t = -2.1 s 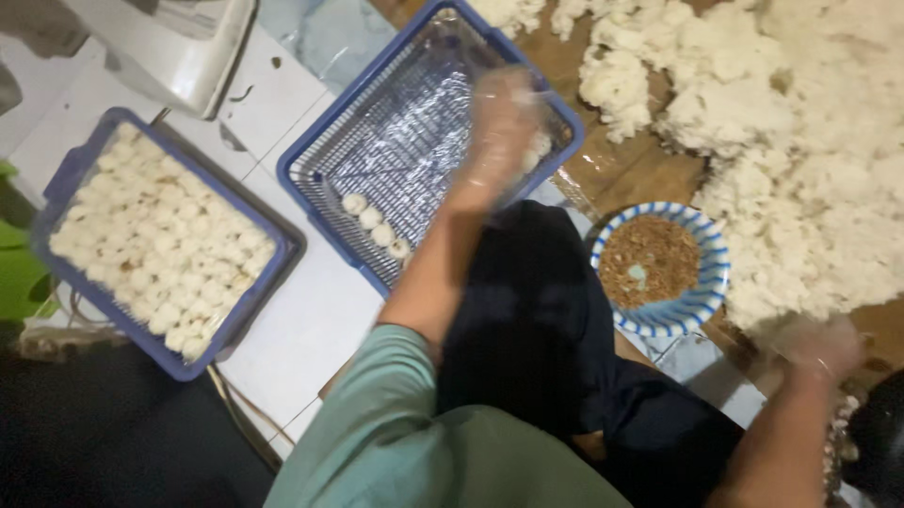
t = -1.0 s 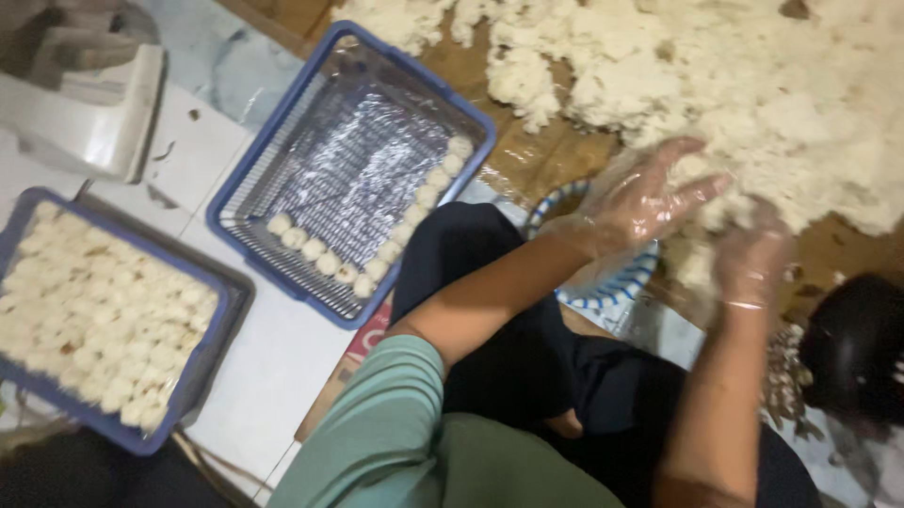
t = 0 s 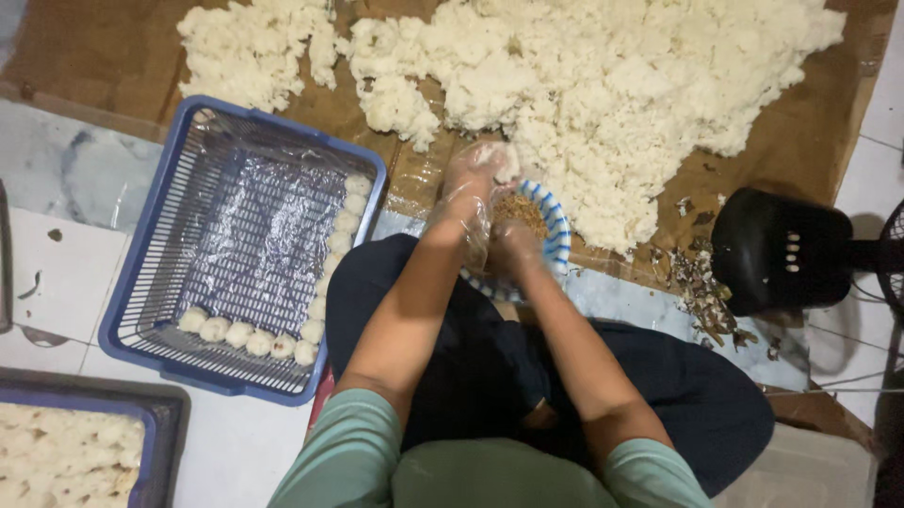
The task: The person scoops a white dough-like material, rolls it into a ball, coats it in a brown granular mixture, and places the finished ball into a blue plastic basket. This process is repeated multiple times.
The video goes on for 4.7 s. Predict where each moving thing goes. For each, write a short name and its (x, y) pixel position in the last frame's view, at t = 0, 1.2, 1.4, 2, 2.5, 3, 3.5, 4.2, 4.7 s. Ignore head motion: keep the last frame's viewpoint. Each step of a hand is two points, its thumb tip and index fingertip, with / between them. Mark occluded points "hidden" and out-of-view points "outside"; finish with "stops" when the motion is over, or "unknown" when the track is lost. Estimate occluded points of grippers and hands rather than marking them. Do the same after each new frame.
white rice ball: (497, 159) (508, 191) (509, 190) (512, 169) (508, 177) (520, 179) (203, 268) (177, 318) (173, 316)
left hand: (502, 153)/(502, 140) (494, 146)/(515, 176) (502, 147)/(508, 178) (498, 143)/(500, 140) (501, 150)/(505, 153) (532, 145)/(538, 148) (235, 245)/(230, 242) (233, 323)/(203, 296) (275, 233)/(236, 210)
right hand: (490, 246)/(497, 240) (507, 204)/(503, 188) (499, 202)/(501, 167) (516, 173)/(511, 147) (525, 192)/(519, 187) (518, 176)/(521, 173) (639, 216)/(645, 207) (624, 223)/(639, 223) (614, 241)/(627, 242)

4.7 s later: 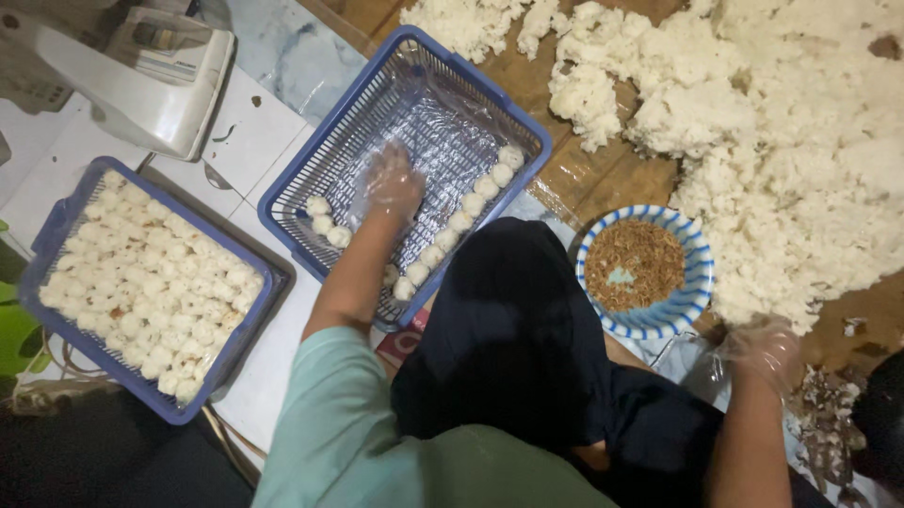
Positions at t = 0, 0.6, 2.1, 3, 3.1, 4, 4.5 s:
white rice ball: hidden hidden hidden (773, 253) (704, 227) (663, 209) (668, 223)
left hand: (420, 173)/(397, 139) (465, 126)/(437, 91) (683, 188)/(684, 162) (697, 201)/(692, 203) (688, 196)/(687, 203) (675, 200)/(676, 192) (667, 201)/(689, 204)
right hand: (743, 324)/(758, 331) (725, 322)/(748, 326) (759, 302)/(761, 295) (758, 230)/(760, 242) (727, 232)/(728, 221) (612, 262)/(616, 257) (686, 232)/(687, 225)

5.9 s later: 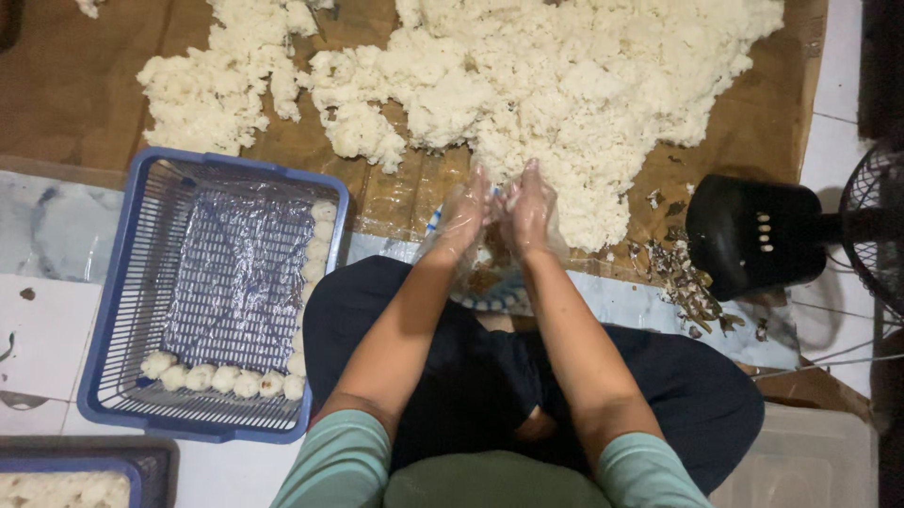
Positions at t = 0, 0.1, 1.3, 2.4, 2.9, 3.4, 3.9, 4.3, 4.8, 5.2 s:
white rice ball: (499, 195) (486, 175) (481, 207) (277, 343) (277, 360) stops
white rice ball: hidden hidden hidden hidden (587, 195) (471, 193) (460, 180) (483, 209) (484, 199) (477, 198)
left hand: (477, 165)/(491, 188) (470, 158)/(479, 171) (493, 194)/(484, 189) (305, 318)/(292, 318) (511, 171)/(508, 174) (454, 159)/(475, 172) (473, 170)/(472, 164) (476, 181)/(488, 173) (466, 172)/(492, 177) (452, 168)/(482, 179)
right hand: (515, 176)/(507, 167) (503, 178)/(495, 163) (515, 248)/(525, 241) (578, 205)/(592, 187) (565, 194)/(565, 181) (477, 209)/(488, 187) (465, 255)/(471, 247) (497, 205)/(493, 194) (486, 205)/(479, 195) (493, 198)/(488, 193)

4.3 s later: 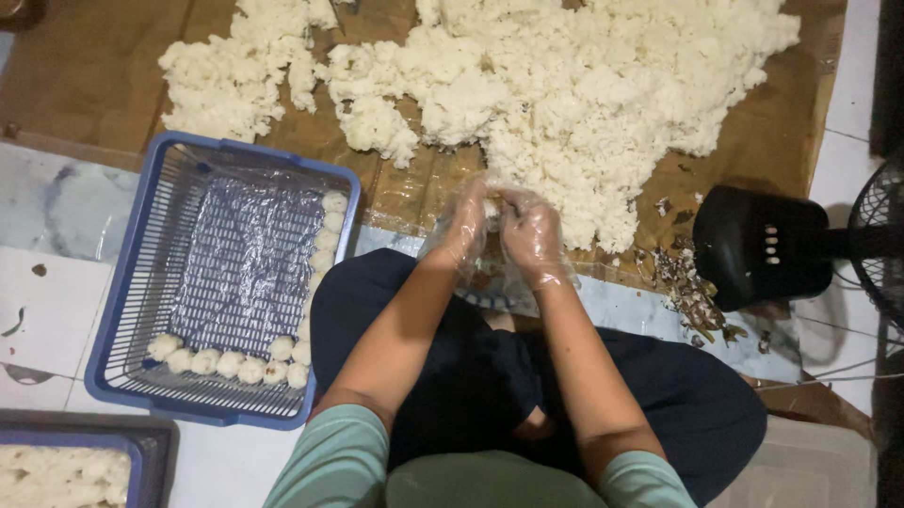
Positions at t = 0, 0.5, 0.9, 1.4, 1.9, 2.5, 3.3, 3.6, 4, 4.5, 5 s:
white rice ball: (492, 207) (493, 198) (486, 197) (487, 208) (479, 184) (487, 212) (468, 165) (245, 248) (254, 329) (257, 348) (257, 348)
left hand: (485, 181)/(497, 174) (476, 171)/(501, 177) (462, 166)/(491, 179) (476, 162)/(486, 188) (464, 158)/(480, 182) (471, 177)/(484, 194) (485, 155)/(491, 159) (280, 235)/(273, 226) (290, 306)/(272, 315) (543, 201)/(536, 184) (494, 175)/(486, 167)
right hand: (505, 205)/(501, 194) (495, 205)/(488, 194) (501, 198)/(496, 193) (472, 213)/(468, 195) (486, 192)/(478, 171) (500, 212)/(495, 208) (600, 248)/(611, 242) (598, 254)/(602, 246) (606, 220)/(614, 199) (585, 233)/(587, 224) (576, 224)/(577, 211)

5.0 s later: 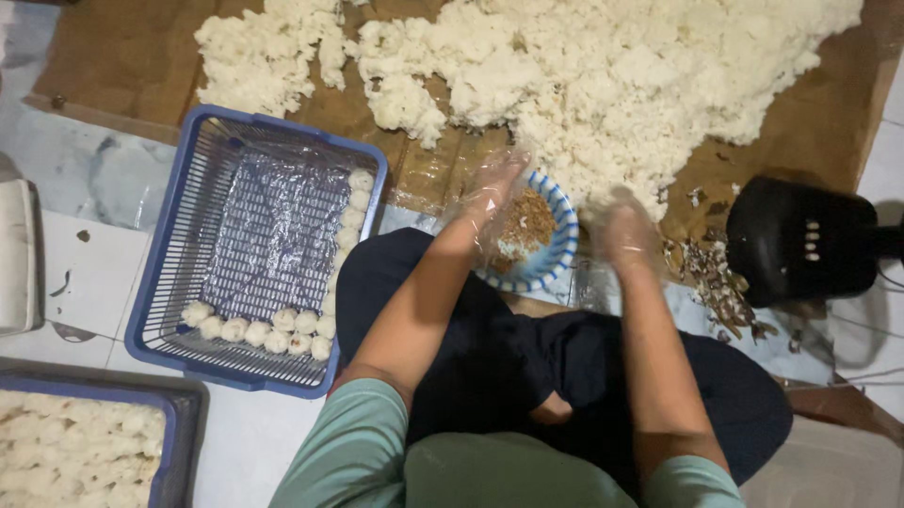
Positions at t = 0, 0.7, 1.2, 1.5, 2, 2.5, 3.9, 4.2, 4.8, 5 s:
white rice ball: (619, 205) (482, 145) (486, 170) (484, 177) (473, 194) (470, 192) (515, 167) (528, 180) (500, 154) (499, 160)
blue and white striped bowl: (518, 230) (518, 230) (518, 230) (518, 230) (509, 237) (499, 232) (511, 227) stops
left hand: (522, 158)/(514, 150) (489, 143)/(479, 123) (485, 175)/(490, 164) (488, 174)/(494, 165) (499, 191)/(473, 187) (486, 183)/(469, 178) (491, 140)/(510, 141) (505, 132)/(540, 155) (504, 152)/(501, 141) (512, 141)/(503, 136)
right hand: (604, 211)/(606, 198) (479, 239)/(482, 227) (492, 250)/(497, 235) (564, 191)/(560, 190) (539, 199)/(539, 173) (628, 176)/(619, 177) (595, 192)/(595, 186) (575, 173)/(574, 164) (501, 235)/(502, 235) (500, 233)/(497, 227)

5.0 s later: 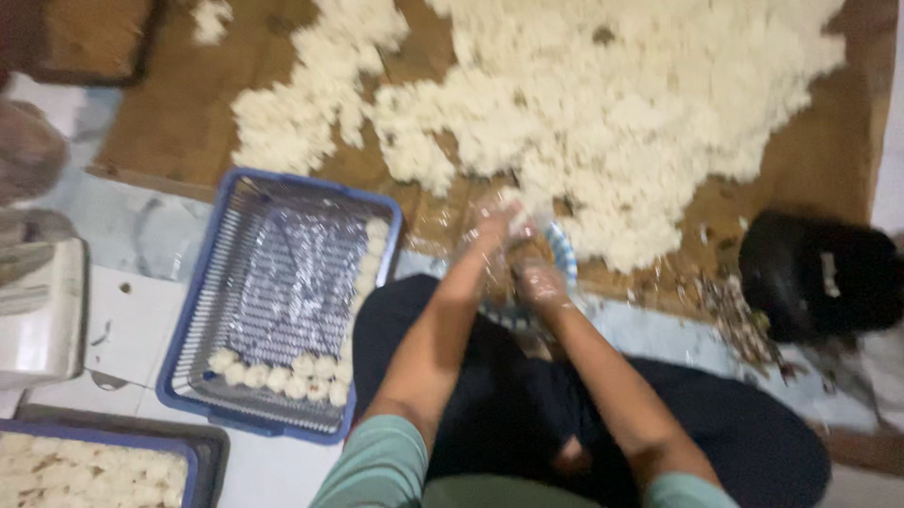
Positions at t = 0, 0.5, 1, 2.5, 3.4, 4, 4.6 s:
white rice ball: (508, 206) (531, 222) (531, 211) (526, 213) (528, 229) (520, 220) (528, 228)
left hand: (520, 188)/(511, 184) (527, 199)/(531, 191) (529, 209)/(535, 193) (501, 189)/(524, 192) (521, 199)/(523, 218) (519, 198)/(522, 200) (509, 196)/(531, 223)
right hand: (513, 275)/(510, 269) (555, 232)/(552, 221) (545, 223)/(542, 219) (542, 213)/(542, 207) (521, 226)/(524, 236) (522, 231)/(517, 220) (541, 235)/(535, 222)

